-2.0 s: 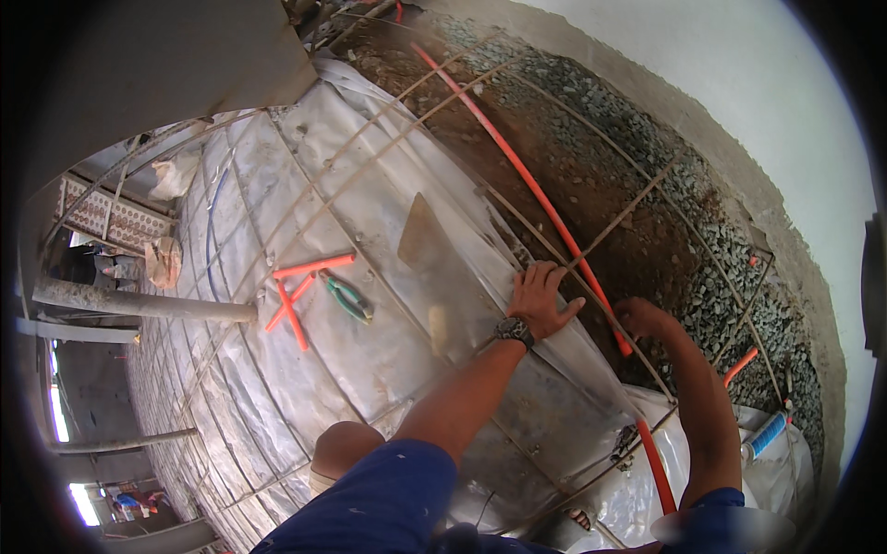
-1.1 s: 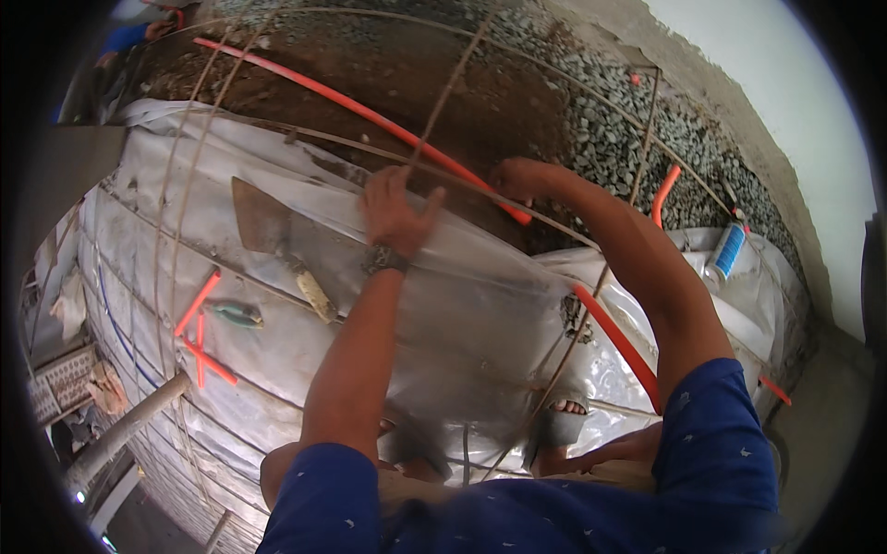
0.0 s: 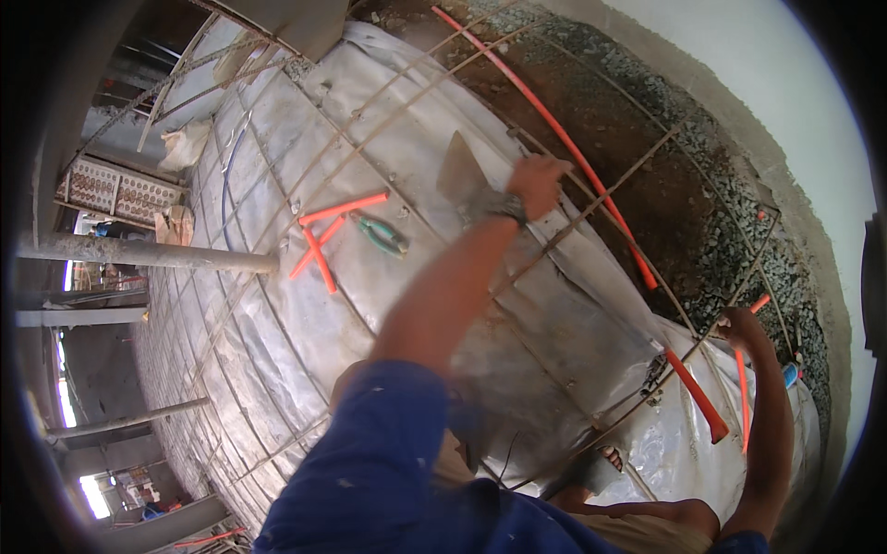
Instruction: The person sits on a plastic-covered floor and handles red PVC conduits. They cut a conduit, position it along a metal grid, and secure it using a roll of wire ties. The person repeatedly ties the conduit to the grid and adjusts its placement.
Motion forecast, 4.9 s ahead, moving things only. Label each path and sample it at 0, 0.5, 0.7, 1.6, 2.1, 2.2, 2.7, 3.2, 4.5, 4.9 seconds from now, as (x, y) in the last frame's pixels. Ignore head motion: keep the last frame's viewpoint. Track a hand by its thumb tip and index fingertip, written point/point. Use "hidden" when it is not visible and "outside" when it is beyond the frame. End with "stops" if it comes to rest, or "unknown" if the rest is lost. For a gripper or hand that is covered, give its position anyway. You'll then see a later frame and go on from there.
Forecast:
blue butane canister with torch head: (790, 375) (790, 375) (790, 375) (783, 377) (781, 380) (782, 381) (792, 338) (781, 376) (769, 382) (769, 382)
bent red conduit elbow with flared end: (743, 377) (743, 377) (743, 377) (743, 377) (743, 377) (743, 377) (743, 377) (743, 377) (745, 372) (774, 349)
left hand: (560, 187)/(566, 168) (363, 348)/(361, 336) (360, 351)/(357, 347) (379, 312)/(379, 306) (333, 349)/(334, 346) (321, 353)/(324, 350) (489, 202)/(489, 194) (476, 294)/(471, 285) (654, 316)/(657, 293) (701, 297)/(727, 269)
right hand: (722, 331)/(725, 326) (730, 240)/(732, 239) (748, 245)/(750, 244) (775, 367)/(784, 384) (778, 367)/(779, 388) (780, 371)/(783, 393) (788, 328)/(788, 328) (778, 363)/(788, 377) (735, 372)/(739, 369) (763, 341)/(764, 332)

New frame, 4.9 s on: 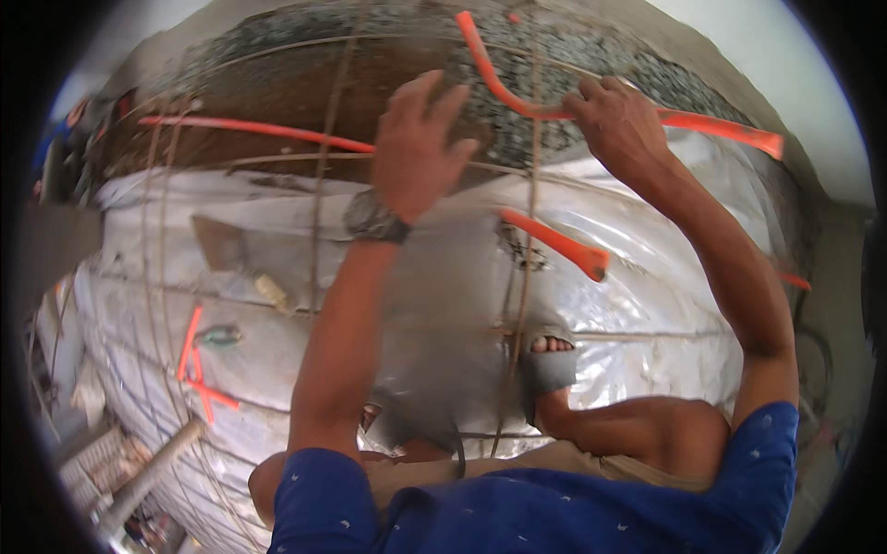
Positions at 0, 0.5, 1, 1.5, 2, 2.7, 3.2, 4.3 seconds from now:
bent red conduit elbow with flared end: (603, 114) (560, 110) (599, 180) (599, 180) (599, 180) (599, 180) (599, 180) (601, 188)
small open can of PVC cement: hidden hidden hidden (44, 333) (51, 333) (201, 363) (262, 355) (270, 346)
left hand: (469, 142)/(465, 92) (339, 231)/(343, 207) (147, 414)/(149, 410) (52, 348)/(65, 353) (63, 309)/(55, 308) (227, 357)/(212, 355) (305, 340)/(259, 337) (183, 367)/(176, 353)
right hand: (594, 118)/(585, 109) (563, 114)/(564, 101) (604, 180)/(604, 160) (349, 35)/(335, 19) (429, 104)/(416, 78) (607, 127)/(602, 110) (622, 139)/(620, 128) (602, 194)/(606, 185)

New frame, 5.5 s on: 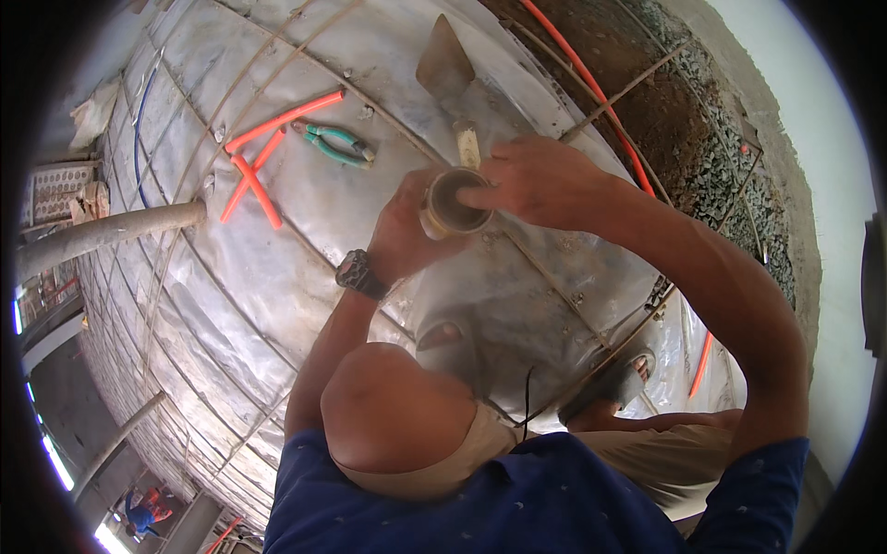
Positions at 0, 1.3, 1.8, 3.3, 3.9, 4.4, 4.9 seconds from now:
bent red conduit elbow with flared end: (703, 360) (703, 360) (703, 360) (703, 360) (703, 360) (703, 360) (703, 325)
small open can of PVC cement: (456, 204) (647, 161) (720, 220) (675, 262) (631, 270) stops
thin wire-handled glue applicator: hidden hidden hidden (684, 262) (658, 256) hidden hidden
left hand: (465, 235)/(449, 170) (614, 197)/(654, 126) (691, 236)/(715, 167) (652, 281)/(652, 229) (581, 278)/(585, 228) (772, 271)/(779, 262) (702, 305)/(697, 307)
right hand: (512, 204)/(489, 197) (655, 186)/(659, 186) (724, 219)/(724, 216) (700, 263)/(695, 258) (668, 262)/(659, 255) (662, 267)/(655, 258) (667, 269)/(659, 262)

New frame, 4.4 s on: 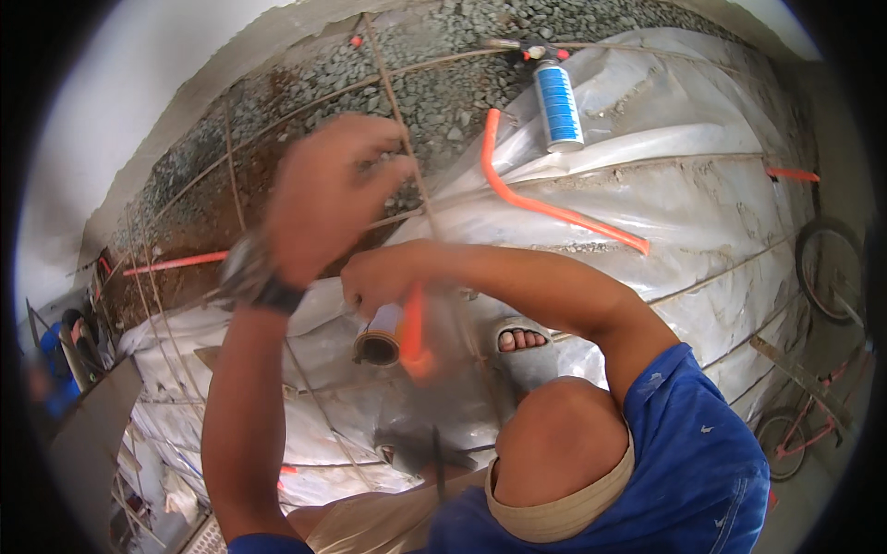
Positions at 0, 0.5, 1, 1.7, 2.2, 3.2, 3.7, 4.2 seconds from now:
bent red conduit elbow with flared end: (541, 208) (541, 214) (611, 117) (160, 352) (165, 360) (164, 369) (159, 360) (161, 353)
thin wire-handled glue applicator: hidden hidden hidden (369, 315) (309, 271) (316, 278) (316, 266) (320, 250)
left hand: (399, 171)/(400, 135) (514, 201)/(517, 205) (510, 122)/(518, 106) (163, 317)/(182, 333) (168, 321)/(188, 346) (162, 326)/(182, 346) (159, 321)/(183, 341) (164, 316)/(182, 331)
right hand: (374, 318)/(371, 313) (377, 316)/(376, 312) (377, 312)/(378, 305) (381, 293)/(384, 289) (337, 244)/(345, 241) (329, 254)/(340, 251) (339, 242)/(347, 241) (342, 228)/(349, 227)

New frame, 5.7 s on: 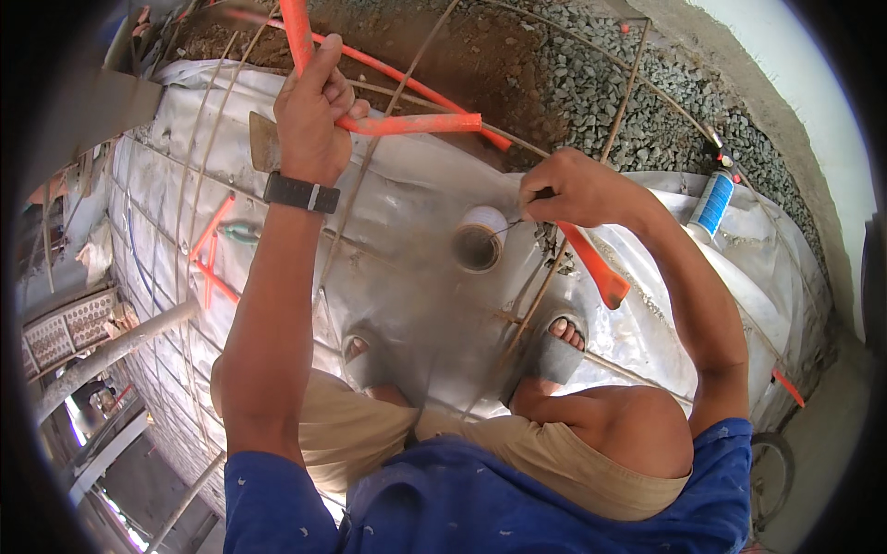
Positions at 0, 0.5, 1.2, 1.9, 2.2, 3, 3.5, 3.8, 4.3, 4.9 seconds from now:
bent red conduit elbow with flared end: (306, 69) (329, 48) (219, 103) (174, 125) (224, 109) (741, 207) (672, 351) (641, 357) (608, 329) (596, 319)
small open can of PVC cement: (480, 240) (477, 249) (449, 234) (335, 284) stops
long straight red conduit: (380, 66) (380, 66) (380, 66) (380, 66) (380, 66) (380, 66) (380, 66) (380, 66) (412, 86) (406, 80)
left hand: (328, 42)/(327, 61) (352, 44)/(362, 67) (237, 57)/(242, 95) (189, 94)/(194, 132) (243, 102)/(254, 103) (531, 156)/(517, 115) (541, 213)/(537, 166) (548, 207)/(532, 177) (533, 196)/(526, 179) (533, 200)/(524, 182)
right hand: (531, 216)/(535, 211) (480, 252)/(475, 222) (451, 218)/(441, 210) (333, 276)/(334, 266) (352, 243)/(379, 227) (771, 197)/(759, 168) (659, 362)/(662, 350) (622, 365)/(625, 355) (590, 331)/(593, 330) (580, 319)/(584, 321)

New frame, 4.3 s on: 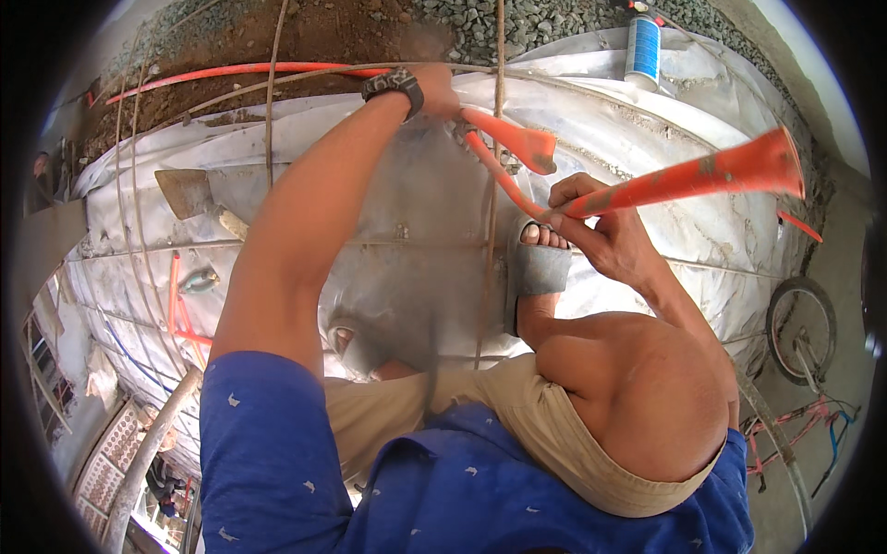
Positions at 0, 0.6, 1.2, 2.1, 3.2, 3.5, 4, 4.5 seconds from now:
bent red conduit elbow with flared end: (575, 209) (558, 204) (519, 179) (494, 156) (484, 146) stops
long straight red conduit: (270, 66) (266, 66) (264, 66) (250, 66) stops
left hand: (446, 112)/(433, 100) (448, 116)/(433, 103) (449, 116)/(441, 99) (474, 153)/(471, 98) (479, 143)/(472, 126) stops
right hand: (555, 219)/(559, 218) (538, 211)/(544, 212) (509, 184)/(508, 172) (482, 155)/(477, 112) (629, 157)/(627, 153) (524, 30)/(528, 36) (362, 28)/(369, 28) (339, 77)/(347, 71)

